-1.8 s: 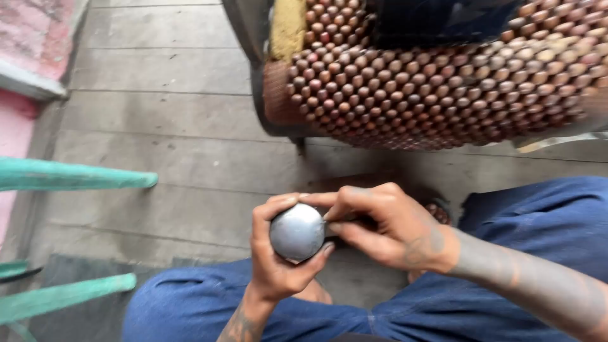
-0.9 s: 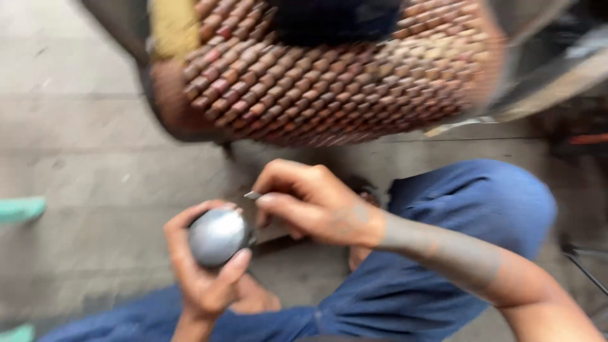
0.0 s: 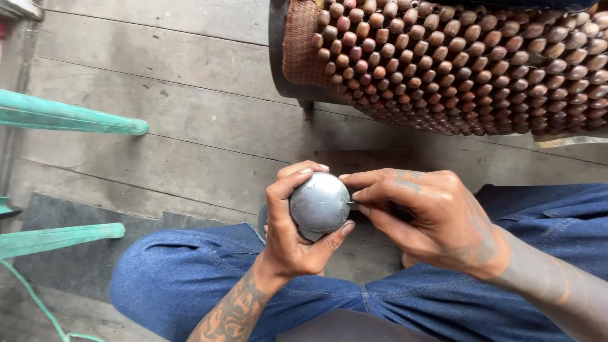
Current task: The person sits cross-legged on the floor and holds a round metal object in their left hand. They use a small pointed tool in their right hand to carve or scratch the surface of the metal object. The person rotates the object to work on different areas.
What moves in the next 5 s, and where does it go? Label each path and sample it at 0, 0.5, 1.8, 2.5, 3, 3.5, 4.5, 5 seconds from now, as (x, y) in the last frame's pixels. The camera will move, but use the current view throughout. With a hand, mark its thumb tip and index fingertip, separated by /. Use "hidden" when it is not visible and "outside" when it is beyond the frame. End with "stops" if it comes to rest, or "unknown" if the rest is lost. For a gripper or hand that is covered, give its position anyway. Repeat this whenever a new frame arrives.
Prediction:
round domed metal object: (319, 203) (322, 209) (324, 215) (319, 207) (319, 207) (317, 205) (323, 208) (320, 212)
left hand: (350, 225)/(309, 175) (352, 232)/(312, 180) (351, 241)/(317, 185) (349, 230)/(310, 179) (349, 231)/(310, 180) (347, 229)/(308, 177) (351, 230)/(314, 179) (348, 236)/(312, 182)

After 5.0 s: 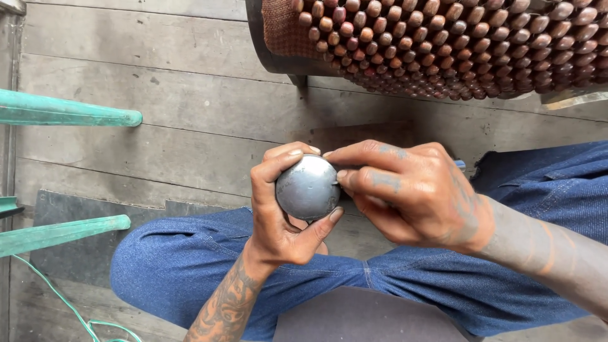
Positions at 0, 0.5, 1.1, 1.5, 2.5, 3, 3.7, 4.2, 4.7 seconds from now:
round domed metal object: (308, 188) (306, 189) (308, 189) (308, 188) (306, 188) (280, 198) (298, 211) (297, 202) (302, 203)
pointed metal tool with blue handle: (338, 183) (337, 192) (338, 183) (339, 186) (340, 173) (379, 129) (336, 204) (335, 205) (337, 198)
left hand: (339, 210)/(296, 157) (339, 211)/(296, 159) (339, 212)/(297, 159) (339, 212)/(296, 160) (336, 213)/(297, 159) (311, 226)/(268, 167) (325, 237)/(290, 177) (324, 228)/(288, 169) (331, 228)/(294, 170)
right hand: (357, 184)/(343, 182) (356, 194)/(344, 190) (357, 183)/(345, 183) (357, 187)/(345, 186) (360, 175)/(349, 177) (387, 133)/(383, 134) (354, 209)/(344, 203) (352, 210)/(343, 204) (349, 203)/(344, 199)

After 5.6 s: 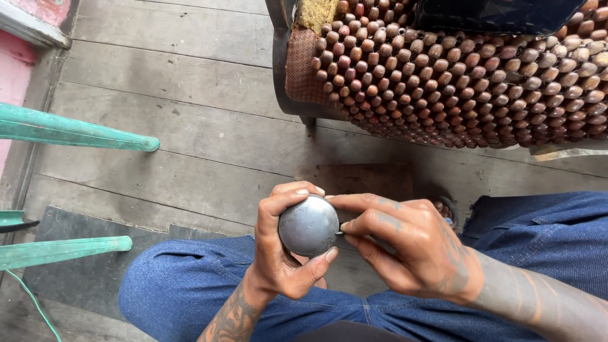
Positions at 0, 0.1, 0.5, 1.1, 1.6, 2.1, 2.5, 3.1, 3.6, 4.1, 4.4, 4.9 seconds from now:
round domed metal object: (309, 225) (312, 224) (307, 224) (313, 216) (310, 208) (314, 205) (310, 205) (316, 207) (314, 208) (317, 211) (317, 212) (313, 205)
pointed metal tool with blue handle: (341, 233) (343, 222) (339, 235) (342, 221) (340, 218) (357, 176) (345, 205) (343, 211) (344, 211) (345, 213) (345, 215) (340, 205)
left hand: (331, 251)/(304, 197) (334, 250)/(307, 195) (329, 248)/(301, 196) (339, 240)/(306, 189) (337, 230)/(302, 181) (344, 232)/(304, 178) (345, 235)/(300, 175) (344, 226)/(307, 178) (343, 224)/(302, 179) (347, 227)/(301, 187) (348, 228)/(305, 192) (340, 217)/(299, 183)
right hand: (353, 240)/(351, 236) (350, 227)/(352, 226) (349, 241)/(348, 238) (349, 226)/(353, 225) (347, 224)/(351, 224) (361, 177)/(351, 180) (354, 212)/(348, 210) (362, 216)/(352, 211) (352, 216)/(352, 214) (350, 217)/(355, 220) (349, 217)/(354, 222) (343, 208)/(359, 213)

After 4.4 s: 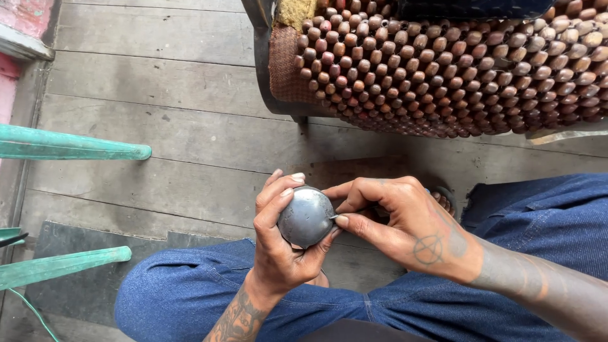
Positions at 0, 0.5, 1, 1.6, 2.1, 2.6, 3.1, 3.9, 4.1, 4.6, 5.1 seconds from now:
round domed metal object: (306, 217) (302, 209) (326, 223) (303, 224) (311, 226) (306, 222) stops
pointed metal tool with blue handle: (334, 218) (329, 207) (333, 164) (334, 224) (336, 222) (334, 226) (334, 225) (333, 217) (331, 228) stops
left hand: (339, 230)/(292, 198) (331, 219)/(286, 188) (353, 234)/(313, 204) (335, 243)/(291, 197) (340, 247)/(299, 198) (336, 242)/(294, 192) stops
right hand: (339, 220)/(344, 224) (332, 210)/(349, 214) (336, 167)/(335, 169) (343, 228)/(347, 229) (344, 226)/(355, 230) (339, 229)/(352, 232) (338, 227)/(353, 230) (338, 221)/(349, 225) (337, 226)/(355, 233) stops

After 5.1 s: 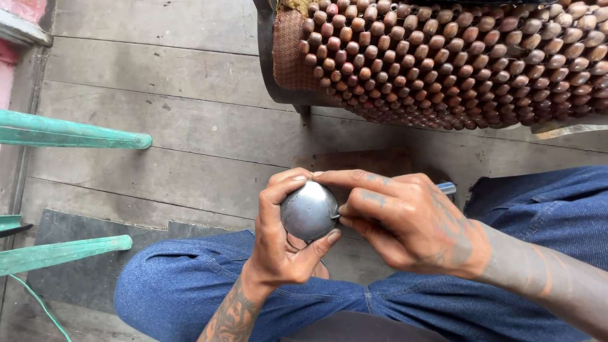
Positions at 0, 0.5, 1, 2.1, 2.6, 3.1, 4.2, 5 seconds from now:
round domed metal object: (309, 211) (313, 210) (310, 208) (311, 211) (301, 213) (303, 217) (284, 212) (302, 215)
pointed metal tool with blue handle: (337, 217) (338, 214) (335, 205) (338, 209) (331, 220) (337, 219) (342, 195) (336, 207)
left hand: (337, 234)/(300, 182) (340, 229)/(304, 180) (338, 229)/(301, 178) (340, 233)/(301, 184) (331, 236)/(287, 185) (341, 235)/(284, 196) (326, 225)/(263, 190) (338, 228)/(285, 197)
right hand: (345, 217)/(363, 221) (345, 212)/(365, 218) (344, 207)/(362, 214) (352, 207)/(365, 213) (353, 217)/(348, 223) (346, 223)/(357, 227) (348, 200)/(354, 202) (347, 214)/(351, 216)

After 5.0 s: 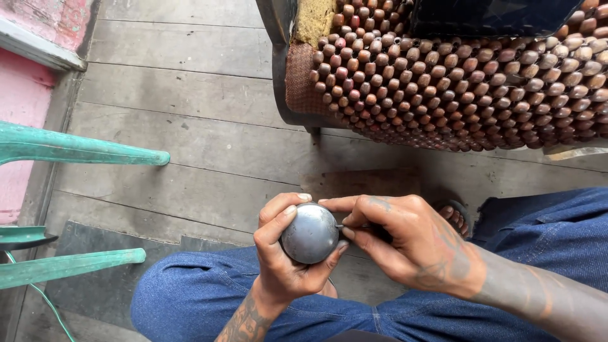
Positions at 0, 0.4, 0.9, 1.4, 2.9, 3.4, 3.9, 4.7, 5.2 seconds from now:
round domed metal object: (309, 233) (296, 237) (308, 245) (308, 236) (299, 224) (328, 230) (353, 202) (324, 214) (318, 212)
pointed metal tool with blue handle: (341, 226) (351, 181) (342, 243) (339, 233) (342, 217) (361, 224) (379, 204) (400, 211) (373, 231)
left hand: (344, 246)/(293, 215) (336, 248)/(277, 217) (340, 271)/(297, 216) (336, 258)/(299, 210) (341, 245)/(282, 201) (365, 251)/(313, 185) (372, 220)/(338, 163) (335, 223)/(320, 199) (323, 213)/(309, 190)
right hand: (352, 233)/(356, 235) (353, 182)/(366, 186) (351, 246)/(353, 246) (350, 233)/(361, 241) (349, 223)/(353, 221) (366, 230)/(366, 227) (374, 205)/(372, 203) (389, 178)/(388, 179) (367, 233)/(364, 241)

